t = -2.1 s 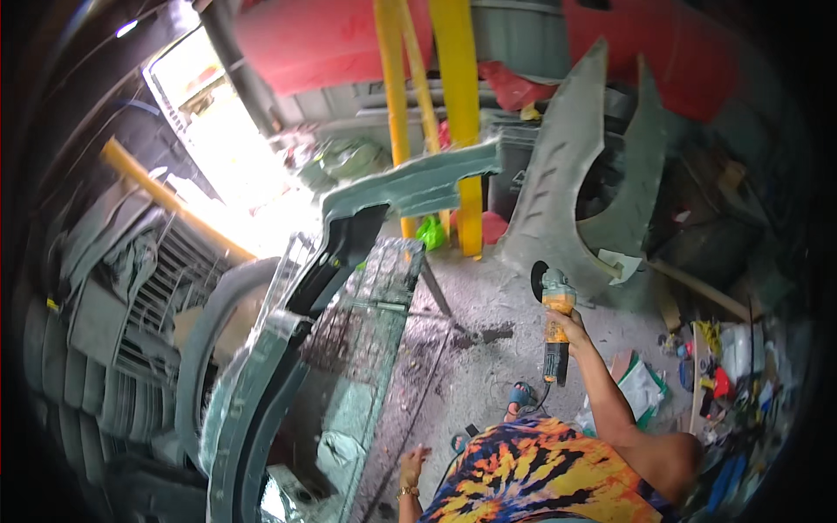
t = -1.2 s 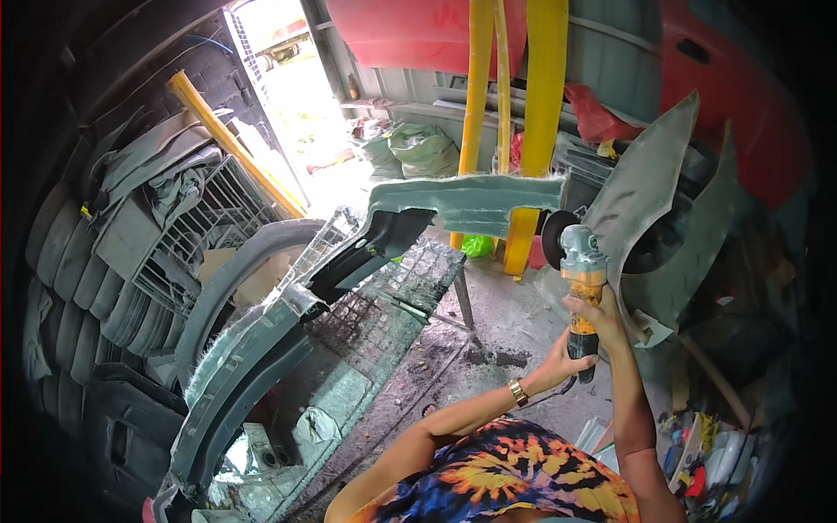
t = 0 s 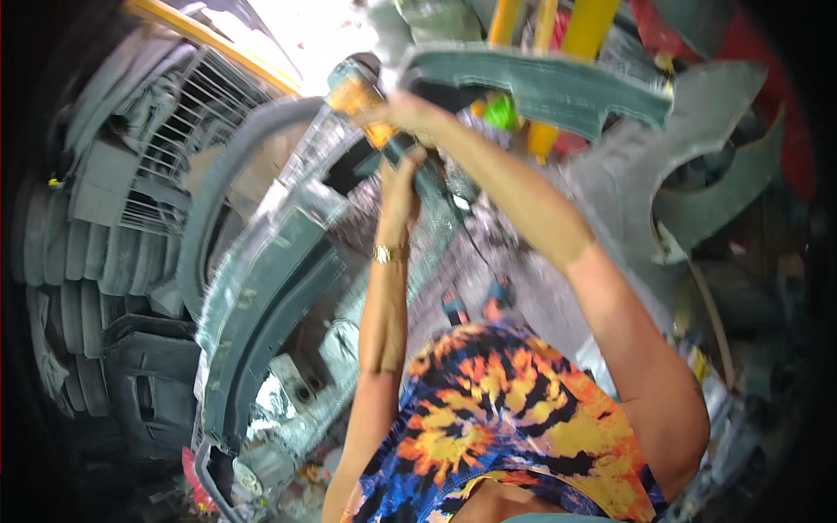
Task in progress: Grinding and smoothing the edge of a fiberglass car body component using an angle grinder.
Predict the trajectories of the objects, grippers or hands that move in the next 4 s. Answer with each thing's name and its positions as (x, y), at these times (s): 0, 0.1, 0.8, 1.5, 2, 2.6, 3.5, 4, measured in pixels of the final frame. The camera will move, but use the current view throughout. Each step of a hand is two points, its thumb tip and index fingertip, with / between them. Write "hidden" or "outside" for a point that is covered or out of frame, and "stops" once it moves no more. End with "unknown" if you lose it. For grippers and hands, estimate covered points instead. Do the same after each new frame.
orange and black angle grinder: (377, 126) (362, 126) (366, 128) (400, 110) (401, 108) (404, 105) (415, 100) (428, 96)
left hand: (416, 151)/(416, 141) (405, 139)/(405, 126) (380, 144)/(394, 146) (410, 115)/(422, 118) (413, 114)/(426, 115) (416, 111)/(429, 114) (437, 110)/(443, 114) (454, 109)/(459, 114)
right hand: (348, 125)/(355, 119) (330, 128)/(346, 112) (338, 127)/(358, 125) (372, 94)/(391, 98) (373, 94)/(396, 95) (376, 92)/(397, 94) (393, 85)/(416, 89) (406, 83)/(418, 88)

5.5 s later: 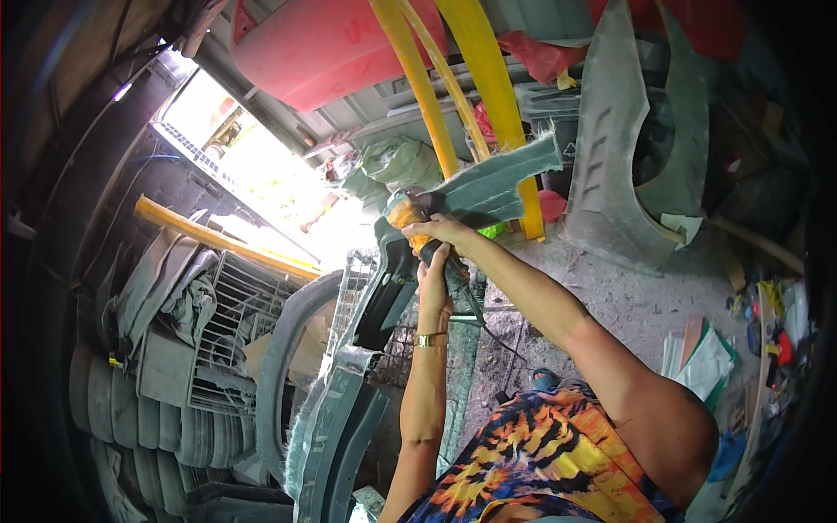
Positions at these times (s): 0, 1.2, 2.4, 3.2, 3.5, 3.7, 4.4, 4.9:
orange and black angle grinder: (422, 239) (446, 230) (456, 226) (463, 224) (465, 224) (466, 224) (470, 223) (473, 223)
left hand: (444, 246)/(444, 247) (470, 239)/(469, 239) (481, 234)/(483, 236) (489, 233)/(492, 234) (492, 233)/(495, 234) (494, 231)/(497, 232) (501, 231)/(501, 232) (502, 232)/(503, 232)
right hand: (405, 231)/(413, 230) (426, 223)/(429, 223) (438, 216)/(443, 224) (445, 215)/(451, 223) (446, 215)/(452, 222) (447, 216)/(452, 223) (451, 216)/(455, 221) (455, 218)/(458, 222)

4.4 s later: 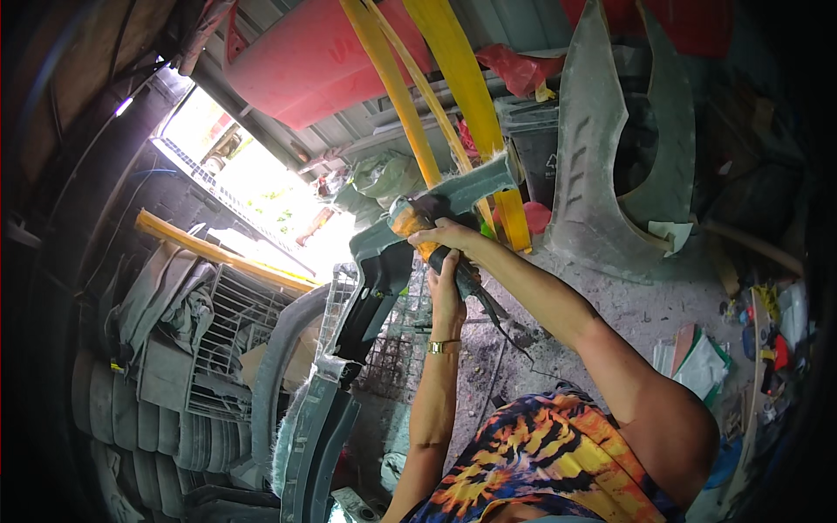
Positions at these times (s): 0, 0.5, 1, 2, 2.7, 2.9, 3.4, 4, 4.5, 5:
orange and black angle grinder: (428, 245) (430, 245) (416, 279) (441, 251) (428, 263) (429, 261) (430, 258) (432, 253) (433, 250) (433, 246)
left hand: (454, 252)/(457, 253) (455, 253)/(458, 252) (439, 290)/(441, 287) (463, 275)/(464, 269) (450, 283)/(449, 278) (452, 282)/(450, 277) (452, 274)/(455, 276) (456, 271)/(457, 269) (456, 268)/(457, 266) (456, 263)/(459, 264)
right hand: (410, 238)/(417, 242) (411, 241)/(419, 243) (396, 276)/(398, 270) (425, 245)/(431, 237) (412, 255)/(419, 250) (412, 254)/(426, 251) (412, 251)/(418, 246) (415, 250)/(424, 245) (417, 245)/(420, 245) (417, 242)/(421, 244)

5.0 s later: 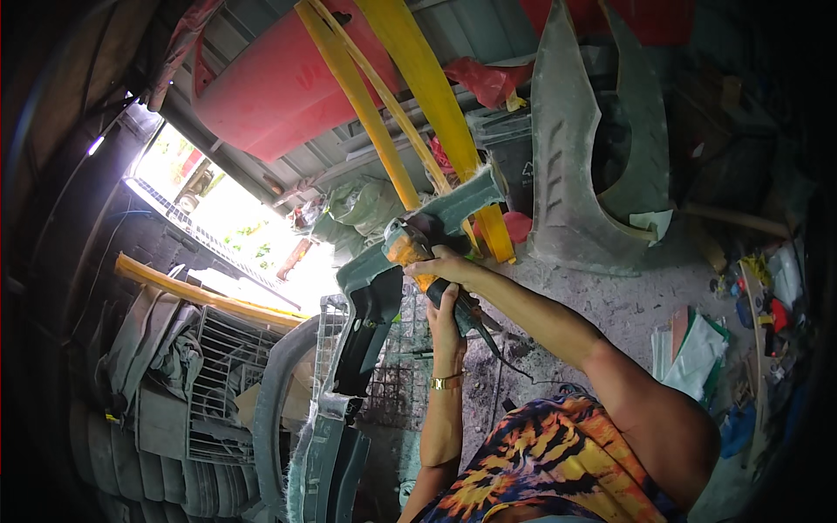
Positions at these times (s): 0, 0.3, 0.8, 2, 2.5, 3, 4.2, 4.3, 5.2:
orange and black angle grinder: (425, 271) (424, 269) (425, 266) (431, 260) (439, 256) (448, 252) (463, 242) stops
left hand: (452, 286)/(454, 286) (452, 284)/(455, 284) (451, 279)/(453, 279) (458, 275)/(458, 274) (466, 272)/(467, 272) (475, 270)/(475, 270) (490, 262)/(488, 262) stops
right hand: (408, 269)/(411, 270) (407, 269)/(415, 263) (408, 262)/(415, 262) (413, 257)/(420, 257) (422, 251)/(433, 245) (431, 244)/(437, 243) (447, 231)/(445, 228) (448, 231)/(446, 229) (451, 229)/(457, 223)

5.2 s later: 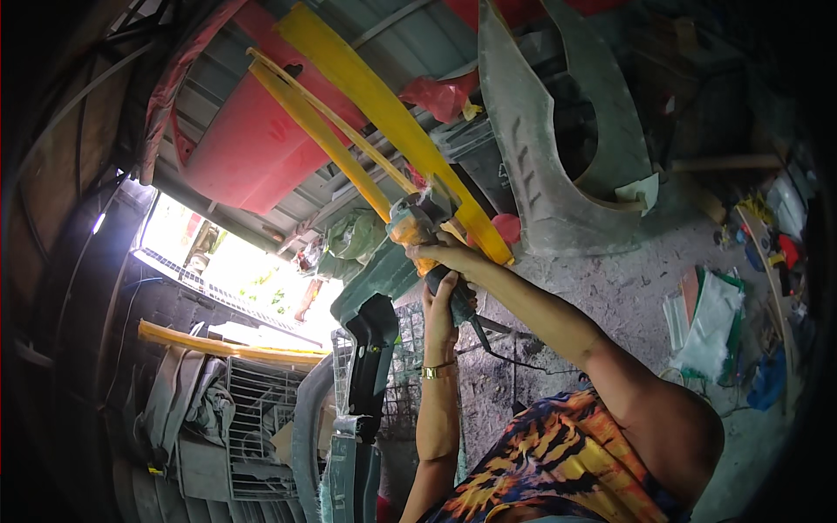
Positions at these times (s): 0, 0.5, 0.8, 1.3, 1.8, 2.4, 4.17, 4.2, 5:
orange and black angle grinder: (426, 256) (418, 259) (406, 261) (463, 212) (457, 195) (446, 200) (363, 306) (362, 305) (356, 315)
left hand: (451, 273)/(452, 272) (437, 280)/(440, 279) (425, 285)/(429, 281) (492, 226)/(497, 226) (476, 195)/(484, 190) (457, 200)/(473, 193) (374, 310)/(379, 300) (374, 311)/(378, 300) (366, 319)/(373, 313)
right hand: (411, 252)/(423, 244) (403, 251)/(415, 243) (387, 254)/(401, 245) (447, 196)/(455, 199) (437, 180)/(451, 191) (424, 185)/(439, 193) (344, 298)/(357, 300) (343, 299)/(356, 300) (337, 307)/(351, 308)

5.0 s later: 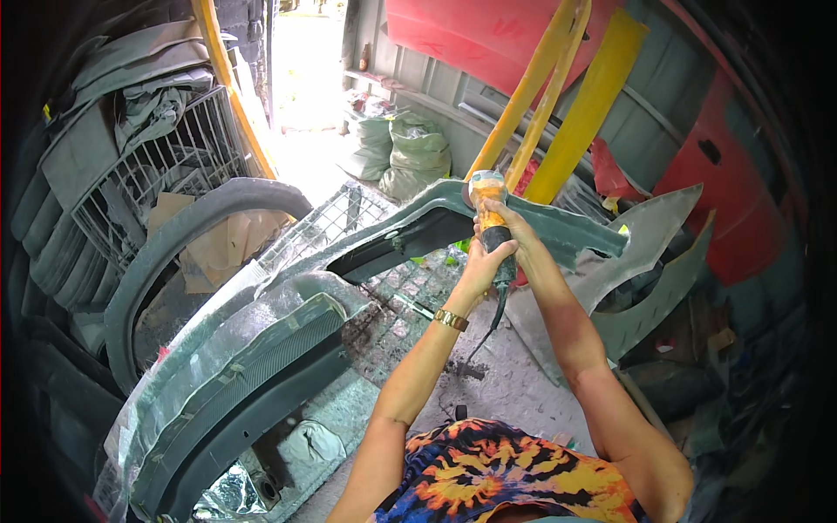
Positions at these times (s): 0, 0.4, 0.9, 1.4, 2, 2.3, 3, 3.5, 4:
orange and black angle grinder: (493, 224) (489, 222) (468, 219) (474, 224) (481, 226) (482, 227) (494, 230) (512, 242) (525, 310)
left hand: (513, 242)/(509, 241) (512, 239)/(495, 238) (489, 235)/(479, 235) (493, 248)/(485, 244) (496, 252)/(484, 246) (499, 253)/(488, 249) (508, 257)/(500, 254) (526, 271)/(519, 265) (539, 351)/(527, 333)
right hand: (489, 198)/(482, 210) (486, 198)/(478, 210) (464, 197)/(457, 207) (471, 202)/(462, 213) (476, 205)/(466, 212) (480, 207)/(468, 214) (490, 211)/(482, 219) (511, 222)/(500, 227) (524, 302)/(514, 289)

